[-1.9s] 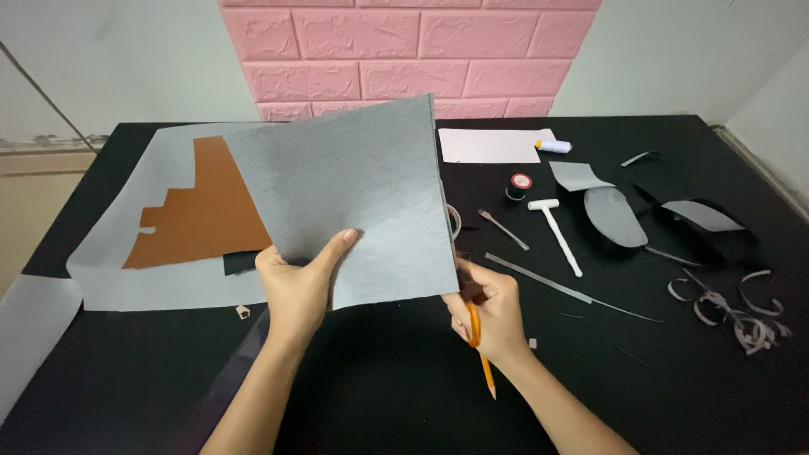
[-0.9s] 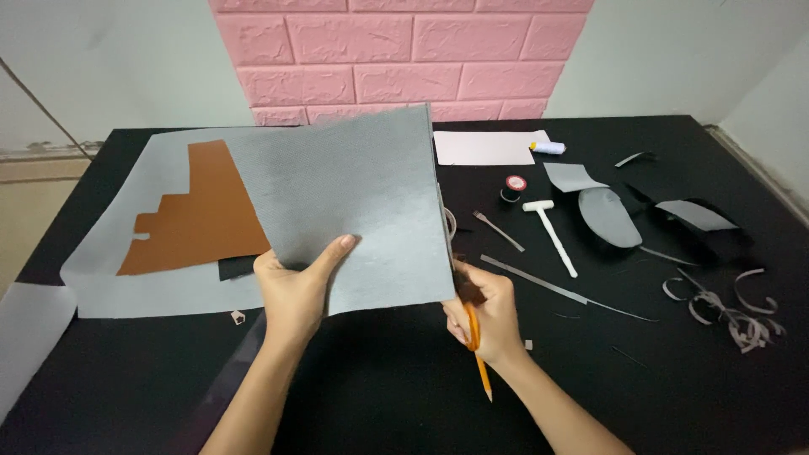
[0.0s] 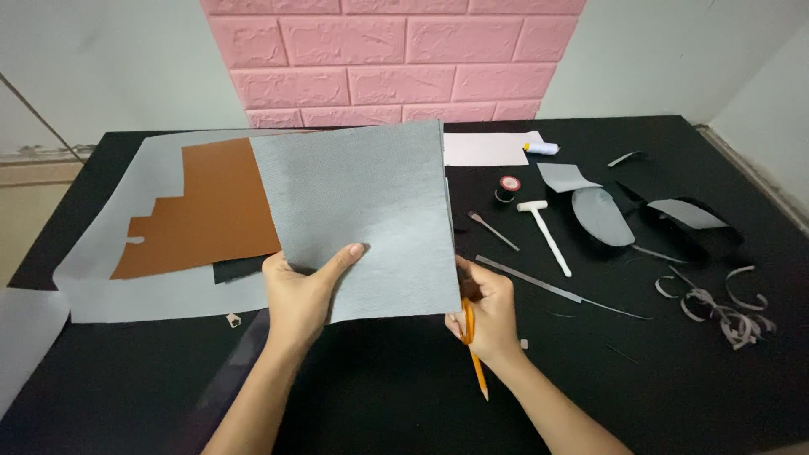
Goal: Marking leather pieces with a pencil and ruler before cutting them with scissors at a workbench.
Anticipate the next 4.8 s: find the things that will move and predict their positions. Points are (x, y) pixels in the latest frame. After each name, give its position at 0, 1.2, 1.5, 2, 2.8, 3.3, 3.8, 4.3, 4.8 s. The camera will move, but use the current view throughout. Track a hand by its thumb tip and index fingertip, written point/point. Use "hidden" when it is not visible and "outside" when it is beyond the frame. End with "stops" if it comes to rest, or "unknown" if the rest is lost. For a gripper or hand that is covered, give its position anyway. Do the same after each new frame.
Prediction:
gray rectangular leather piece: (363, 217) (367, 222) (373, 225) (375, 226) (378, 227) (378, 227) (385, 234) (390, 240) (391, 240)
orange-handled scissors: (464, 291) (467, 288) (470, 287) (471, 285) (472, 285) (470, 284) (478, 282) stops
left hand: (371, 239)/(346, 256) (373, 240)/(347, 259) (379, 247)/(353, 267) (379, 246)/(354, 266) (375, 254)/(352, 275) (378, 253)/(354, 274) (388, 256)/(361, 277) (394, 263)/(368, 281) (398, 260)/(373, 280)
right hand: (440, 291)/(438, 257) (435, 280)/(433, 259) (433, 280)/(433, 274) (427, 275)/(432, 253) (427, 278)/(436, 257) (427, 288)/(438, 260) (437, 270)/(439, 257) (439, 267)/(446, 246) (440, 266)/(447, 246)

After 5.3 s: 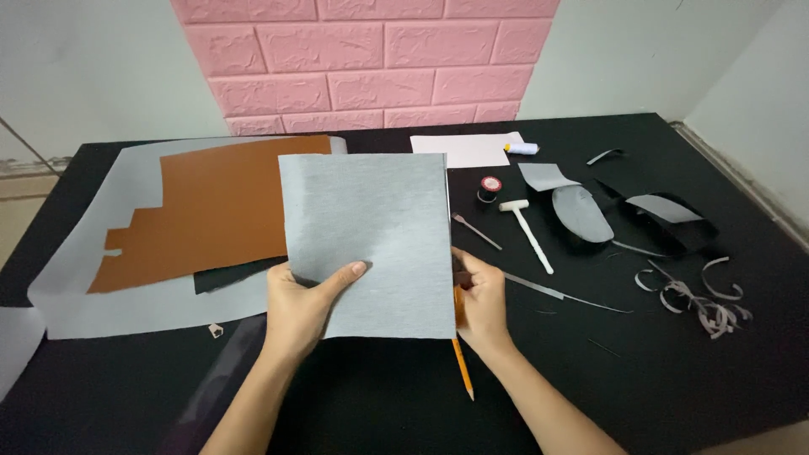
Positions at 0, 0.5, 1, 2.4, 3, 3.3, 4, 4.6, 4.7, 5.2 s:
gray rectangular leather piece: (369, 243) (375, 251) (373, 248) (384, 256) (384, 255) (385, 258) (390, 262) (386, 260) (385, 260) (389, 265)
orange-handled scissors: (458, 277) (463, 270) (461, 269) (469, 262) (469, 261) (472, 260) (474, 258) (491, 244) (507, 236) (488, 230)
left hand: (372, 264)/(347, 285) (376, 269)/(352, 284) (373, 261)/(349, 278) (378, 268)/(358, 293) (374, 270)/(356, 293) (378, 270)/(358, 295) (385, 272)/(362, 293) (381, 270)/(359, 292) (380, 267)/(358, 290) (328, 251)/(338, 269)
right hand: (417, 264)/(425, 247) (428, 257)/(428, 249) (427, 263)/(429, 246) (427, 258)/(434, 244) (431, 258)/(437, 240) (434, 252)/(438, 239) (435, 249)/(440, 235) (463, 236)/(462, 234) (478, 227)/(476, 230) (446, 251)/(460, 224)

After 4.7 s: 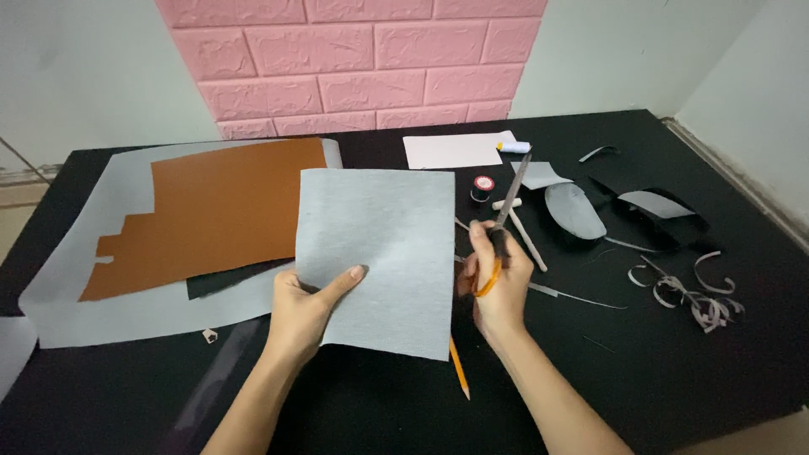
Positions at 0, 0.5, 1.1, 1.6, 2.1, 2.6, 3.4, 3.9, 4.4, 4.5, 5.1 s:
gray rectangular leather piece: (377, 262) (383, 267) (363, 255) (372, 251) (364, 273) (359, 398) (358, 445) stops
orange-handled scissors: (498, 235) (480, 230) (494, 228) (469, 236) (462, 246) (505, 334) (506, 329) (516, 333) stops
orange pencil: (458, 364) (458, 364) (458, 364) (458, 364) (458, 364) (458, 364) (458, 364) (450, 333) (474, 331) (490, 343) (443, 443)
left hand: (373, 269)/(350, 292) (321, 254)/(331, 271) (306, 246)/(308, 226) (322, 249)/(331, 237) (309, 252)/(316, 228) (359, 361)/(367, 308) outside/(400, 432) outside/(396, 437) outside/(397, 440) stops
right hand: (469, 227)/(467, 230) (438, 252)/(452, 224) (466, 228)/(470, 220) (461, 232)/(444, 230) (436, 263)/(445, 235) (510, 369)/(520, 333) (519, 342)/(518, 334) (455, 342)/(474, 349) (460, 329)/(449, 335) (459, 333)/(451, 333) (404, 400)/(394, 376)

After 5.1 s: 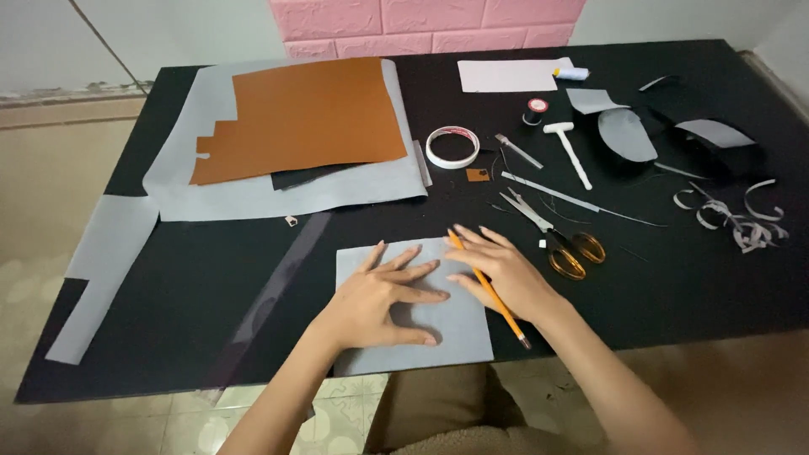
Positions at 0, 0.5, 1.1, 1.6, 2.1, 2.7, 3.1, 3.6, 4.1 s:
orange pencil: (489, 289) (503, 301) (506, 302) (506, 300) (507, 300) (487, 292) (515, 286) stops
transparent purple ruler: (271, 296) (271, 296) (276, 289) (424, 316) (434, 307) (434, 307) (437, 309) (463, 315) (471, 314)
left hand: (441, 353)/(448, 302) (430, 334)/(431, 259) (296, 291)/(281, 274) (432, 281)/(397, 222) (405, 281)/(369, 234) (457, 310)/(419, 238) (456, 315)/(423, 239) (475, 340)/(455, 254) (483, 340)/(464, 258)
right hand: (452, 277)/(444, 258) (465, 337)/(462, 285) (466, 338)/(467, 285) (470, 336)/(468, 284) (469, 333)/(467, 288) (451, 308)/(439, 253) (474, 299)/(468, 253) (476, 303)/(468, 248) (484, 298)/(486, 264)

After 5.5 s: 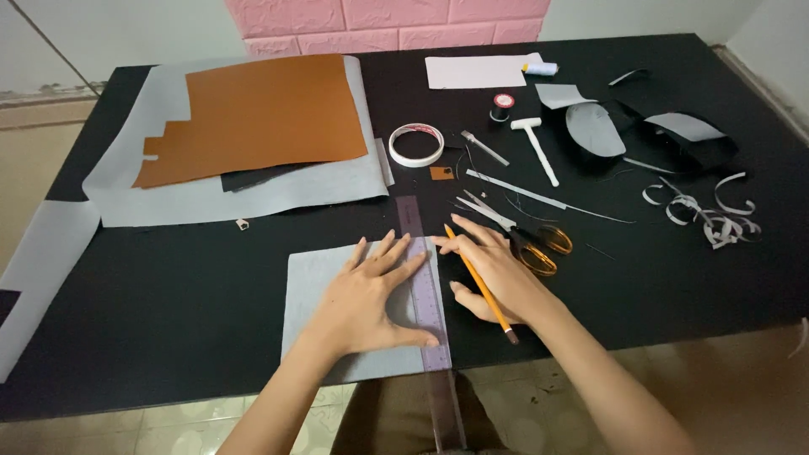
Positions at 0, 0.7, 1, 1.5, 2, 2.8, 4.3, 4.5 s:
orange pencil: (480, 283) (481, 284) (481, 284) (482, 284) (481, 283) (540, 261) (502, 260) (514, 261)
right hand: (462, 289)/(449, 261) (464, 289)/(449, 264) (464, 289)/(449, 265) (464, 288)/(450, 265) (463, 286)/(449, 263) (525, 212)/(500, 212) (452, 231)/(452, 234) (449, 227)/(455, 240)

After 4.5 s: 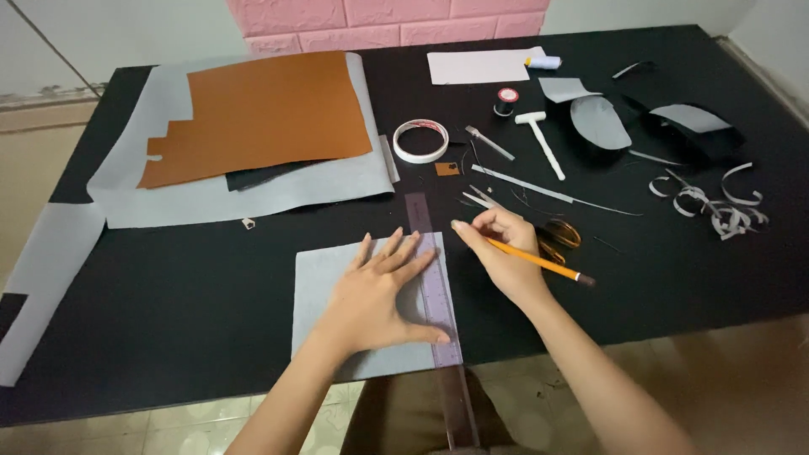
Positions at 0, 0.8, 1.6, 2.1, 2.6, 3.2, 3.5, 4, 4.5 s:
orange pencil: (526, 255) (524, 253) (522, 243) (502, 234) (498, 236) (501, 239) (493, 254) (485, 267) (476, 274)
right hand: (459, 222)/(466, 236) (463, 221)/(467, 237) (461, 215)/(466, 231) (450, 218)/(452, 233) (444, 218)/(449, 235) (453, 209)/(449, 221) (440, 232)/(434, 223) (444, 282)/(438, 221) (441, 278)/(436, 228)

